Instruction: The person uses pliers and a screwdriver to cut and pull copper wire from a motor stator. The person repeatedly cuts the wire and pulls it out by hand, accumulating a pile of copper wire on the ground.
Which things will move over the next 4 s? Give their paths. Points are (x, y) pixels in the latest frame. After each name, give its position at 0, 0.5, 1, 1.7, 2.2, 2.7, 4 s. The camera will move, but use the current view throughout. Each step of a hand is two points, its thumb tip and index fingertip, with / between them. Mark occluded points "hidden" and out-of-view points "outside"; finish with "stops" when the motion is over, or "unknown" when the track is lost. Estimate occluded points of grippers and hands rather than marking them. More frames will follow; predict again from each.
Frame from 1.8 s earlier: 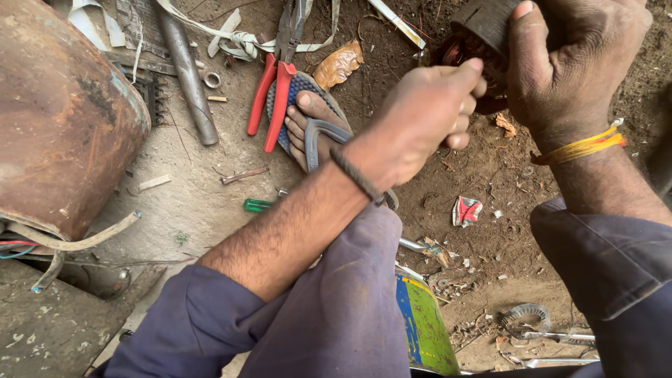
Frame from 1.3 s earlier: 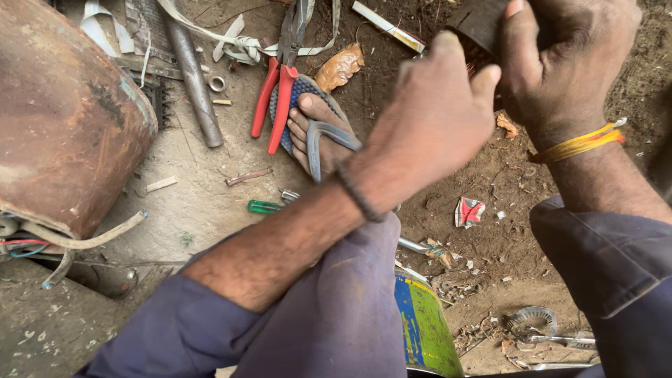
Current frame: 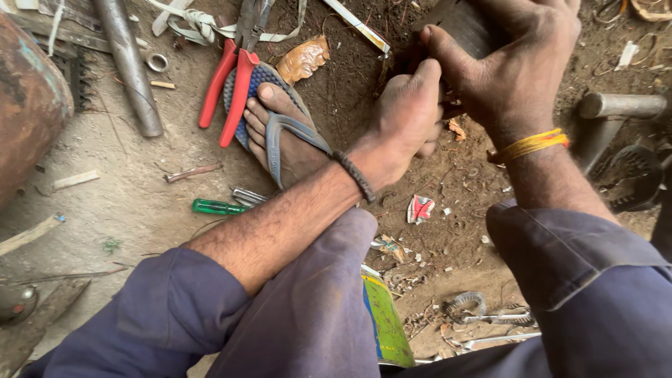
motor stator with copper windings: (465, 44) (452, 53) (452, 50) (446, 38) (443, 45) (472, 58) (442, 63)
red-handled pliers: (240, 53) (240, 53) (240, 53) (240, 53) (240, 53) (242, 55) (355, 110)
bundle of copper wire: hidden hidden (413, 122) hidden hidden (476, 84) (408, 104)
left hand: (436, 53)/(427, 101) (424, 88)/(416, 137) (451, 92)/(466, 90) (410, 46)/(431, 107) (424, 77)/(404, 127) (269, 109)/(220, 77) (272, 169)/(307, 158)
right hand: (443, 46)/(469, 10) (437, 61)/(460, 17) (443, 73)/(478, 44) (411, 48)/(482, 3) (426, 51)/(492, 10) (490, 15)/(497, 2) (495, 43)/(484, 63)

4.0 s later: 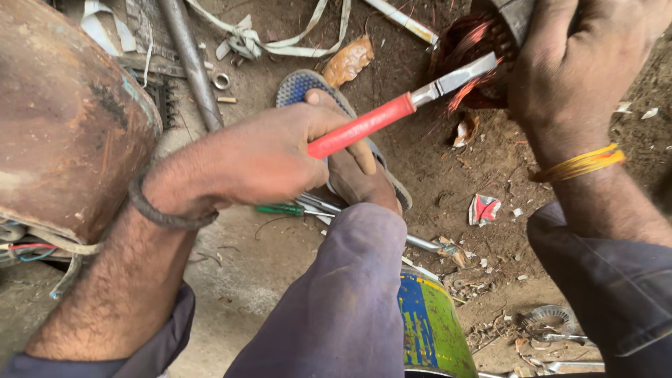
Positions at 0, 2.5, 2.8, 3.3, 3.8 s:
motor stator with copper windings: (502, 44) (490, 32) (496, 41) (493, 44) (491, 48)
red-handled pliers: (397, 108) (286, 121) (284, 45) (295, 43) (295, 43)
bundle of copper wire: (462, 94) (450, 111) (480, 105) (481, 103) (482, 100)
left hand: (315, 173)/(350, 160) (258, 170)/(277, 153) (306, 95)/(294, 67) (492, 110)/(488, 133) (489, 120)/(499, 118)
right hand: (570, 12)/(557, 36) (492, 32)/(535, 10) outside/(572, 28) unknown

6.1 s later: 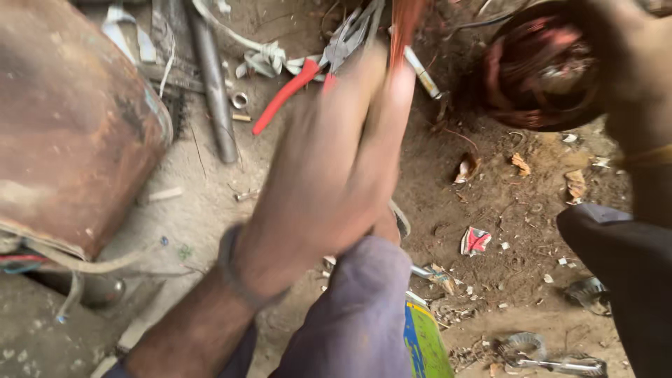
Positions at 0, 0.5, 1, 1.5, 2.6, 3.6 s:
motor stator with copper windings: (551, 65) (560, 68) (548, 77) (542, 87) (543, 90) (554, 96)
left hand: (386, 104)/(379, 135) (553, 35)/(525, 28) (524, 168)/(547, 74) (565, 163)/(527, 99) (547, 140)/(567, 182) (486, 145)/(469, 112)
right hand: (612, 4)/(595, 17) outside/(596, 6) outside/(601, 38) (665, 9)/(613, 44) (623, 33)/(589, 57) (660, 49)/(614, 37)

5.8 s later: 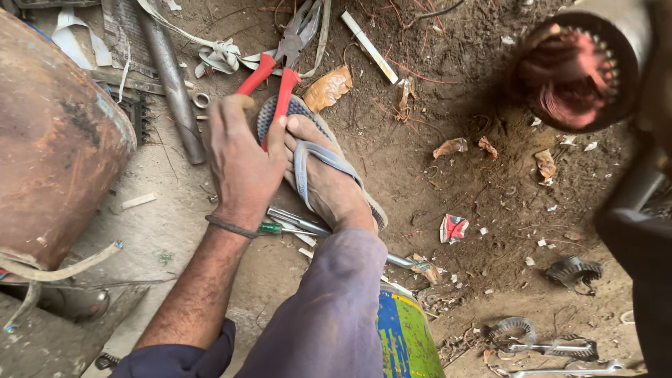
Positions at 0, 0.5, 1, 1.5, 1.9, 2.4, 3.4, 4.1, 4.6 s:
motor stator with copper windings: (583, 68) (593, 112) (565, 151) (554, 149) (585, 93) (581, 116) (594, 90) (588, 93) (589, 96)
red-handled pliers: (278, 70) (282, 73) (297, 77) (400, 146) (434, 144) (448, 157) (471, 139) (465, 149) (477, 158)
left hand: (281, 121)/(250, 103) (264, 108)/(248, 131) (304, 107)/(289, 107) (401, 190)/(391, 209) (432, 193)/(410, 205) (444, 207)/(414, 210) (458, 195)/(411, 196) (448, 206)/(399, 205) (456, 215)/(413, 212)
right hand: (662, 1)/outside (670, 121)/(659, 80) (599, 159)/(671, 138) (547, 136)/(592, 102) (603, 99)/(642, 61) (660, 66)/(630, 58) (617, 86)/(592, 86) (603, 90)/(584, 96) (583, 70)/(573, 80)

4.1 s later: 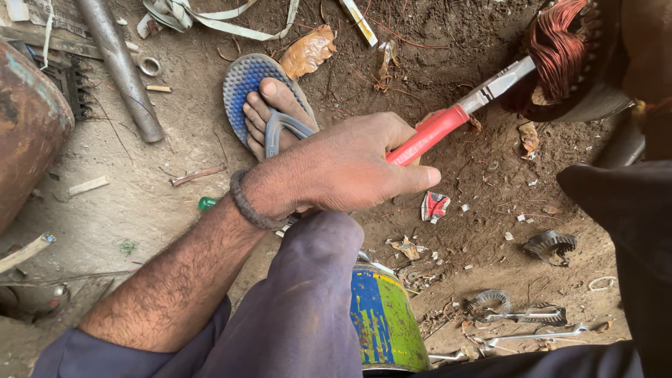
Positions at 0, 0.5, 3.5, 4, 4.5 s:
motor stator with copper windings: (578, 58) (578, 61) hidden hidden (549, 36)
red-handled pliers: (449, 119) (462, 128) (461, 124) (472, 106) (434, 91)
left hand: (431, 183)/(378, 182) (438, 191)/(394, 190) (467, 196)/(459, 170) (471, 172)/(465, 169) (423, 162)/(409, 151)
right hand: (593, 55)/(572, 62) (574, 32)/(562, 44) unknown

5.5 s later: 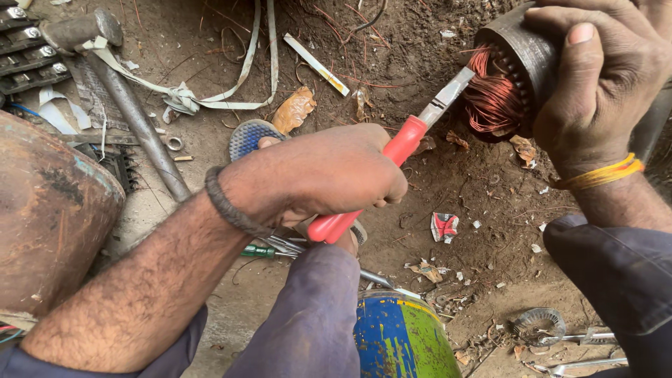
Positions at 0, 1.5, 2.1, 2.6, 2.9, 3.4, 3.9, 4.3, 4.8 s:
motor stator with copper windings: (517, 73) (534, 90) (531, 66) (539, 68) (537, 71) (547, 63) (521, 38) (503, 0) outside
red-handled pliers: (407, 136) (377, 126) (418, 148) (423, 156) (415, 155) (305, 206) (400, 154) (364, 144) (396, 128)
left hand: (395, 199)/(365, 201) (405, 159)/(390, 133) (394, 192)/(390, 182) (407, 203)/(398, 198) (405, 200)/(403, 185) (321, 256)/(324, 224) (386, 200)/(376, 189) (365, 188)/(360, 179) (394, 170)/(385, 145)
right hand: (582, 29)/(539, 41) (590, 74)/(566, 37) (608, 45)/(569, 23) (614, 32)/(568, 38) (612, 30)/(565, 50) (521, 61)/(529, 25) (529, 77)/(569, 13) (500, 129)/(556, 52) (529, 56)/outside

